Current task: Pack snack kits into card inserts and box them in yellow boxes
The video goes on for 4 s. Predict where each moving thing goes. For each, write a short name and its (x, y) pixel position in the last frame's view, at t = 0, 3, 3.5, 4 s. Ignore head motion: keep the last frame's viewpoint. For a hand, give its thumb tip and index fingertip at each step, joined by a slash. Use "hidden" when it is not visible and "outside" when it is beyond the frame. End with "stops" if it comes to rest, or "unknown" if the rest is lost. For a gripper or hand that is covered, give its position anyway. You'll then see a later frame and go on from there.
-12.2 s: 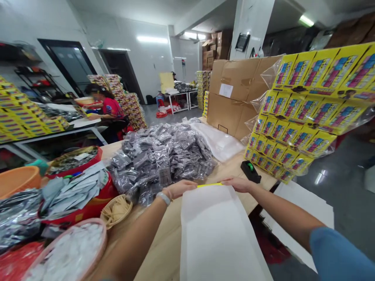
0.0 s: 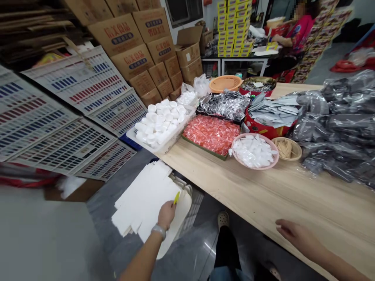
yellow folding box with white inside: (146, 203) outside outside outside
left hand: (176, 204)/(178, 206) outside outside (370, 222)/outside

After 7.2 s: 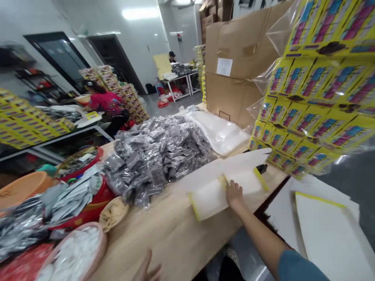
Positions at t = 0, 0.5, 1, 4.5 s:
left hand: (148, 251)/(152, 248) outside unknown

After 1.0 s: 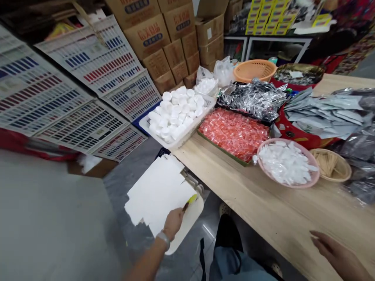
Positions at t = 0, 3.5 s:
left hand: (181, 213)/(184, 216) outside
right hand: (312, 239)/(310, 237) outside

